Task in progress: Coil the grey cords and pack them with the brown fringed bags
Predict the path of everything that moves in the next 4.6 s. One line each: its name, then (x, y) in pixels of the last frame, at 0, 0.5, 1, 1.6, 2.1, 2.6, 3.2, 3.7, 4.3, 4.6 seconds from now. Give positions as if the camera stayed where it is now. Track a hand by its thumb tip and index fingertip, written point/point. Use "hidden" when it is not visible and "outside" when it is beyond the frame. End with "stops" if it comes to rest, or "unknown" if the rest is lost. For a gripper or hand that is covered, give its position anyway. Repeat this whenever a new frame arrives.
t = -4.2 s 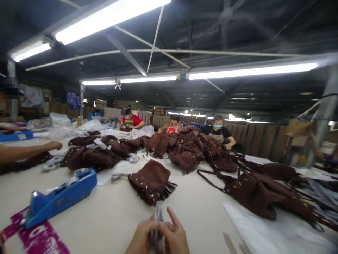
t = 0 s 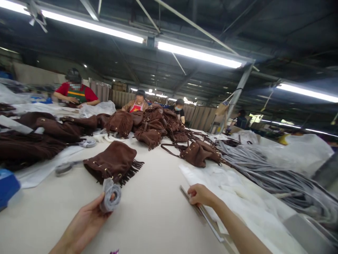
short cardboard strip: (191, 197) (164, 197) (120, 198) (121, 197) (123, 196) (120, 201) (120, 202) (119, 200) (120, 201) (121, 203)

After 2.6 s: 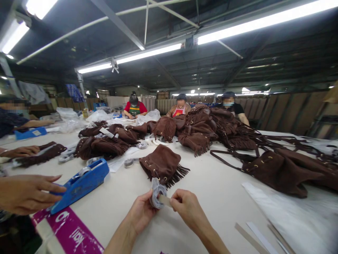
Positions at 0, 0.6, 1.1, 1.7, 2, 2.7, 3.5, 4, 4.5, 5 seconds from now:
coiled grey cord: (158, 195) (159, 195) (159, 193) (160, 193) (161, 194) (163, 197) (166, 196) (167, 194) (165, 193) (158, 183)
short cardboard strip: (166, 201) (166, 202) (165, 199) (166, 201) (167, 203) (169, 208) (154, 190) (156, 185) (159, 183) (157, 188)
left hand: (155, 190)/(159, 192) (158, 190)/(161, 194) (159, 190)/(160, 196) (159, 190)/(160, 196) (162, 192)/(162, 199) (163, 197)/(164, 203) (165, 201)/(168, 202) (167, 199)/(167, 197) (168, 197)/(165, 193) (155, 183)/(157, 190)
right hand: (174, 201)/(173, 208) (172, 200)/(171, 206) (170, 200)/(169, 204) (167, 199)/(169, 205) (161, 196)/(163, 204) (163, 201)/(164, 194) (163, 187)/(165, 189) unknown

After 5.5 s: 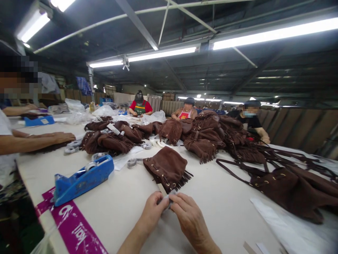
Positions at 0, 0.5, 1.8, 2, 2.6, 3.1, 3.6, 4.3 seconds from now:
coiled grey cord: (170, 198) (168, 199) (169, 203) (169, 202) (172, 203) (178, 204) stops
short cardboard strip: (163, 190) (167, 190) (173, 197) (173, 196) hidden hidden hidden (198, 236)
left hand: (169, 198)/(163, 204) (170, 202)/(169, 202) (172, 206)/(173, 205) (171, 205)/(173, 203) (173, 208)/(174, 206) (177, 211)/(181, 207) (175, 204)/(176, 206) (174, 207)/(176, 198)
right hand: (173, 205)/(167, 207) (174, 202)/(172, 207) (173, 200)/(174, 206) (173, 199)/(174, 205) (174, 199)/(175, 191) (178, 198)/(179, 195) (177, 195)/(177, 198) (189, 208)/(189, 203)

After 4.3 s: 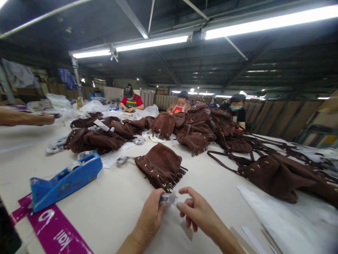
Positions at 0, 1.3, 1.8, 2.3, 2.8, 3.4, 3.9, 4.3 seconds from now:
coiled grey cord: (167, 200) (167, 200) (168, 202) (166, 197) (158, 194) (161, 198) stops
short cardboard strip: (186, 229) hidden (170, 220) (169, 228) (171, 209) (169, 206) (171, 210) (184, 217)
left hand: (164, 202)/(166, 193) (165, 205)/(166, 201) (165, 207)/(171, 203) (162, 206)/(167, 201) (156, 194)/(156, 201) (160, 196)/(158, 204) (162, 199)/(160, 206) (159, 196)/(157, 205)
right hand: (179, 202)/(179, 197) (171, 194)/(170, 196) (169, 195)/(169, 201) (164, 208)/(166, 202) (167, 205)/(170, 208) (170, 204)/(173, 208) (169, 207)/(172, 209) (180, 202)/(181, 203)

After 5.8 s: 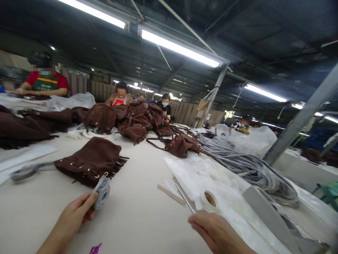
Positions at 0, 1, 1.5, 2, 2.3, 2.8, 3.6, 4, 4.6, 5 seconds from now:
coiled grey cord: (102, 192) (97, 193) (97, 193) (98, 194) (98, 194) (97, 194) (96, 196) (95, 195) (96, 196) (99, 196)
long cardboard strip: (171, 195) (112, 199) (109, 199) (110, 197) (109, 197) (107, 199) (95, 211) (88, 211) (92, 209) (95, 209)
left hand: (101, 193)/(98, 205) (93, 191)/(95, 201) (94, 191)/(95, 202) (95, 192)/(95, 202) (95, 192)/(93, 202) (93, 192)/(92, 203) (96, 194)/(91, 207) (91, 202)/(89, 205) (95, 203)/(89, 205) (96, 204)/(91, 204)
right hand: (191, 225)/(190, 230) (117, 199)/(119, 209) (115, 200)/(118, 205) (115, 199)/(117, 203) (114, 199)/(116, 204) (113, 202)/(114, 208) (104, 205)/(108, 211) (95, 206)/(102, 210) (90, 206)/(102, 217) (92, 204)/(102, 215)

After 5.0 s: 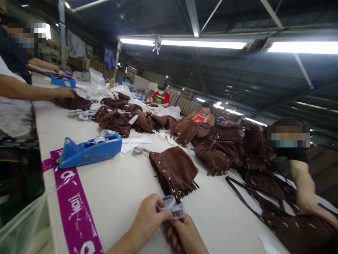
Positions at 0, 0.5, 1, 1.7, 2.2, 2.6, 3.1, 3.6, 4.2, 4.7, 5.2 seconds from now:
long cardboard strip: (174, 229) (176, 227) (182, 240) (184, 238) (179, 217) hidden hidden hidden hidden hidden hidden
left hand: (168, 215)/(164, 209) (168, 213)/(165, 213) (170, 217)/(167, 217) (168, 214)/(165, 214) (165, 207)/(161, 208) (163, 210)/(162, 210) (163, 224)/(168, 223) (169, 224)/(168, 223) (162, 217)/(166, 220) (163, 221)/(168, 219) (169, 219)/(170, 219)
right hand: (165, 211)/(167, 231) (169, 211)/(170, 215) (169, 218)/(171, 212) (172, 223)/(174, 212) (180, 217)/(186, 218) (172, 228)/(171, 214) (175, 219)/(170, 228) (175, 221)/(171, 228) (175, 215)/(171, 222) (181, 213)/(176, 218) (203, 199)/(199, 196)

